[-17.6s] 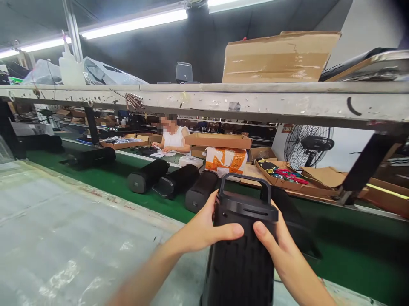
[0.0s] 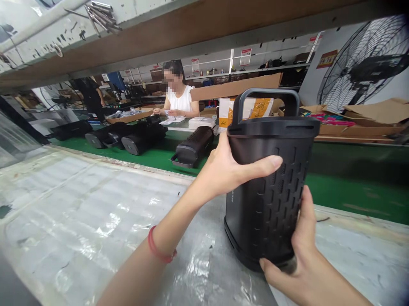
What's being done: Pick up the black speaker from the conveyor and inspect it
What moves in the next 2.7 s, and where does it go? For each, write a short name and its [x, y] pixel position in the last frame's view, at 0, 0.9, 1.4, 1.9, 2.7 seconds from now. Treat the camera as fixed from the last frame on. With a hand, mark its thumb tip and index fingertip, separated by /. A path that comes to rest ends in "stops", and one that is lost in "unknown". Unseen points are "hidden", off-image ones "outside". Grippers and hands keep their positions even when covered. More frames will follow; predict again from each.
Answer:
black speaker with handle and logo: [265, 189] [278, 194] [302, 195] [320, 198] [282, 198]
left hand: [283, 159]/[249, 134] [301, 168]/[265, 126] [314, 164]/[258, 122] [378, 221]/[286, 146] [294, 221]/[282, 158]
right hand: [260, 245]/[307, 190] [294, 220]/[298, 181] [353, 230]/[309, 194] [364, 202]/[319, 201] [312, 196]/[286, 198]

